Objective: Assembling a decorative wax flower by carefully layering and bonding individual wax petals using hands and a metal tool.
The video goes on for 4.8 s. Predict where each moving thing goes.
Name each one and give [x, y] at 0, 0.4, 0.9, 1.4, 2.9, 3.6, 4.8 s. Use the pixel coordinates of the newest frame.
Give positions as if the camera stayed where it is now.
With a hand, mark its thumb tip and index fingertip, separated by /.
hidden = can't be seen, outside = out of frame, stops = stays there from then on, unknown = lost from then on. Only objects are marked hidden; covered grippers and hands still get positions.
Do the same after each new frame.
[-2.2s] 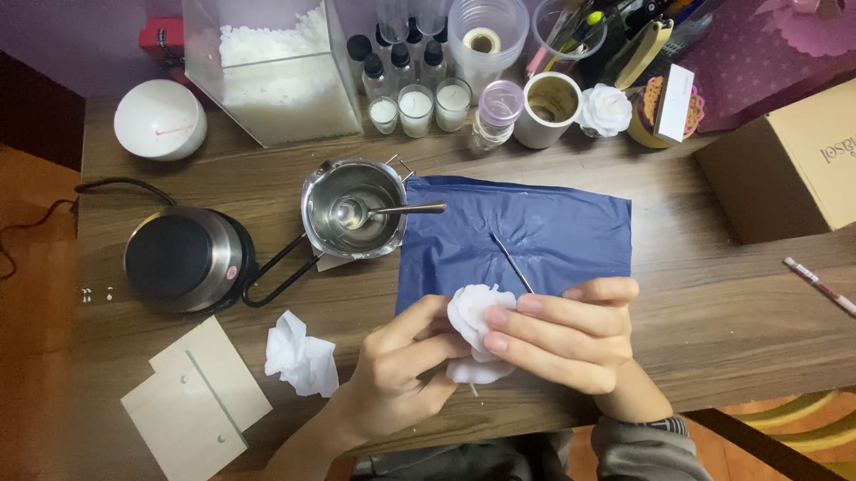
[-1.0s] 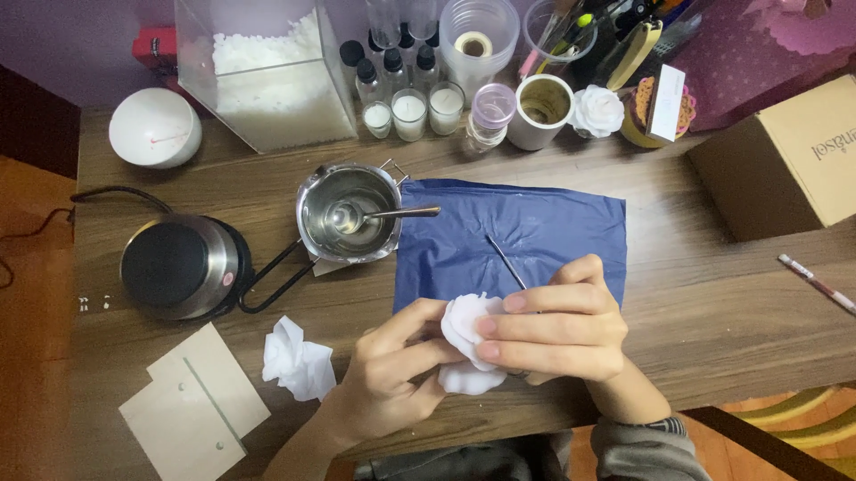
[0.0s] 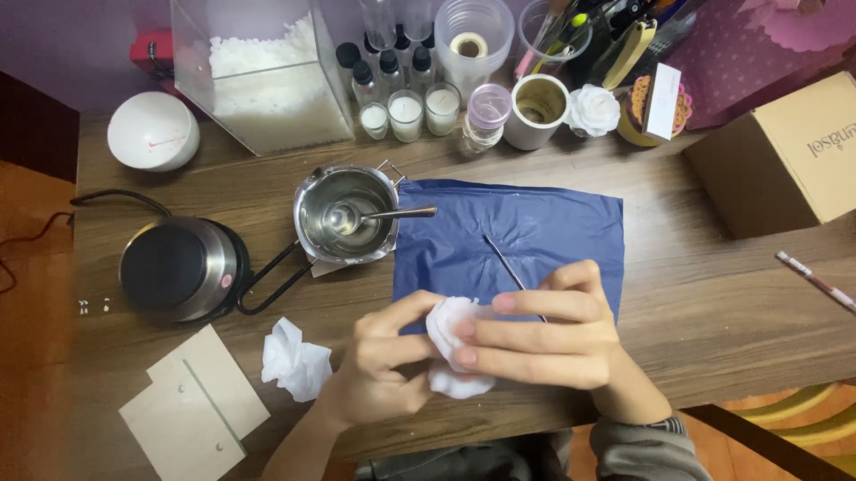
white wax flower: [456, 330] [458, 345] [431, 330] [399, 330] [439, 288] [451, 297] [455, 335]
white wax petal: [461, 383] [464, 400] [442, 385] [468, 372] [455, 328] [468, 326] hidden
left hand: [460, 355]/[462, 348] [455, 383]/[472, 370] [436, 373]/[444, 347] [429, 364]/[422, 340] [443, 314]/[433, 276] [439, 318]/[445, 280] [444, 358]/[438, 300]
right hand: [482, 335]/[460, 346] [490, 361]/[467, 353] [466, 401]/[472, 352] [483, 346]/[466, 340] [469, 310]/[473, 298] [488, 315]/[480, 300] [511, 330]/[484, 368]

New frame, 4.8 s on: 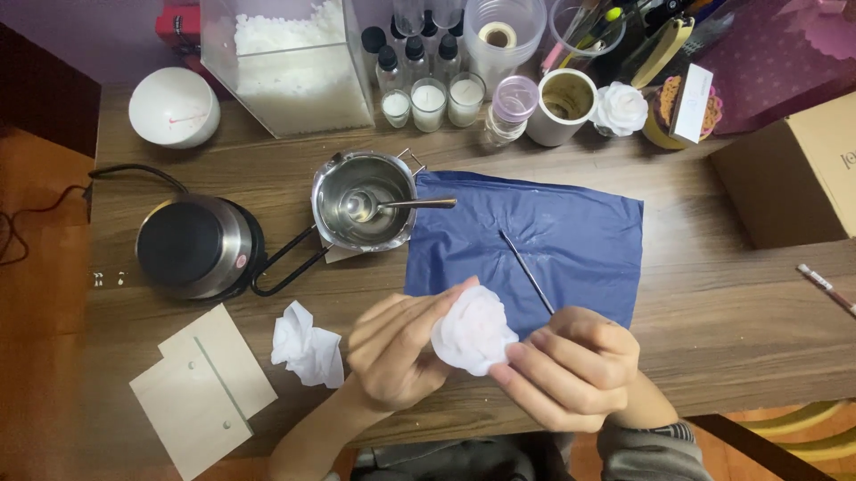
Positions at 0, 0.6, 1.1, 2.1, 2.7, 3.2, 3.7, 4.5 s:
white wax flower: [472, 330] [481, 346] [481, 370] [479, 375] [483, 360] [480, 325] [465, 292] [464, 323]
left hand: [462, 352]/[457, 294] [471, 374]/[467, 316] [476, 394]/[470, 338] [474, 383]/[470, 343] [479, 379]/[469, 342] [480, 345]/[467, 314] [467, 310]/[449, 284] [467, 330]/[442, 310]
right hand: [529, 328]/[499, 365] [522, 374]/[510, 384] [534, 384]/[526, 406] [522, 376]/[529, 392] [543, 367]/[491, 363] [529, 350]/[498, 325] [490, 307]/[474, 305] [519, 332]/[487, 342]

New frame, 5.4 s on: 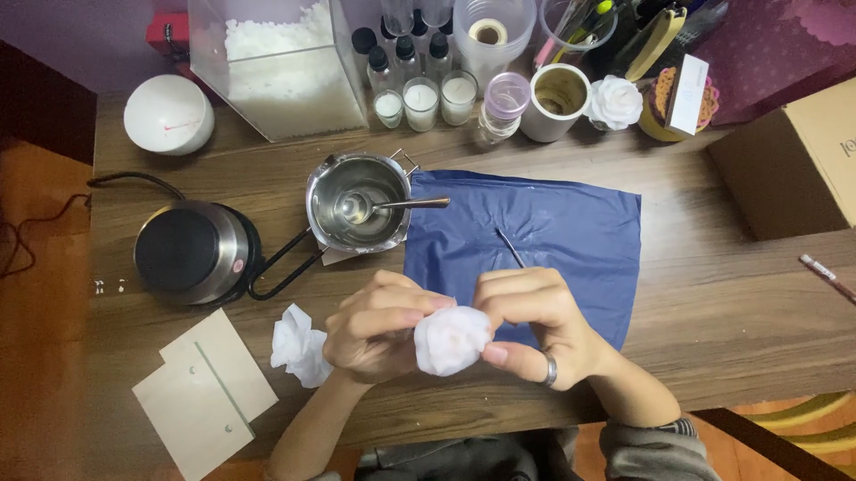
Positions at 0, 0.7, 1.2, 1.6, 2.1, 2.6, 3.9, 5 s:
white wax flower: [452, 339] [455, 347] [457, 354] [465, 346] [476, 334] [475, 311] [452, 279] [452, 306]
left hand: [448, 345]/[422, 322] [451, 347]/[452, 316] [459, 348]/[457, 324] [456, 341]/[458, 319] [470, 332]/[465, 312] [473, 319]/[469, 288] [444, 300]/[429, 273] [436, 316]/[435, 293]
right hand: [480, 352]/[484, 353] [486, 341]/[494, 356] [491, 348]/[494, 358] [513, 317]/[501, 318] [499, 307]/[498, 312] [489, 310]/[478, 300] [472, 321]/[475, 311] [484, 360]/[490, 324]

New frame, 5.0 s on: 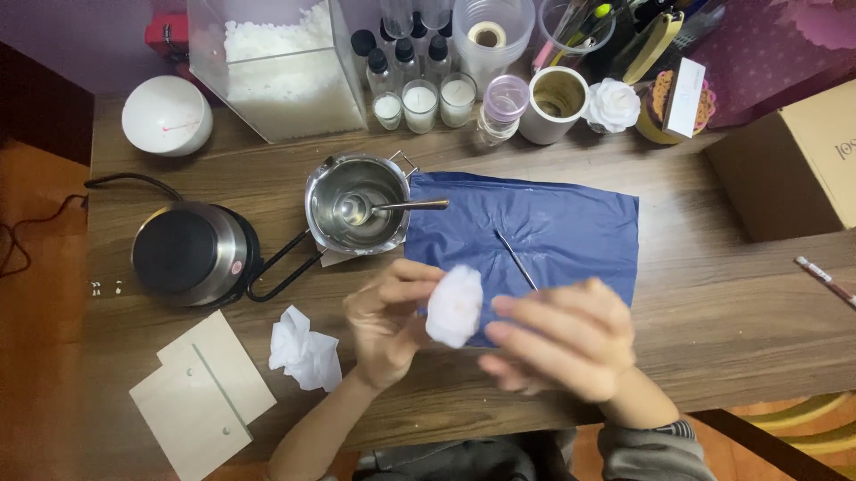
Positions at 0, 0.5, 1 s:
left hand: [439, 316]/[438, 293] [454, 318]/[459, 285] [450, 313]/[461, 277]
right hand: [488, 360]/[494, 324] [497, 287]/[481, 275] [484, 284]/[477, 287]

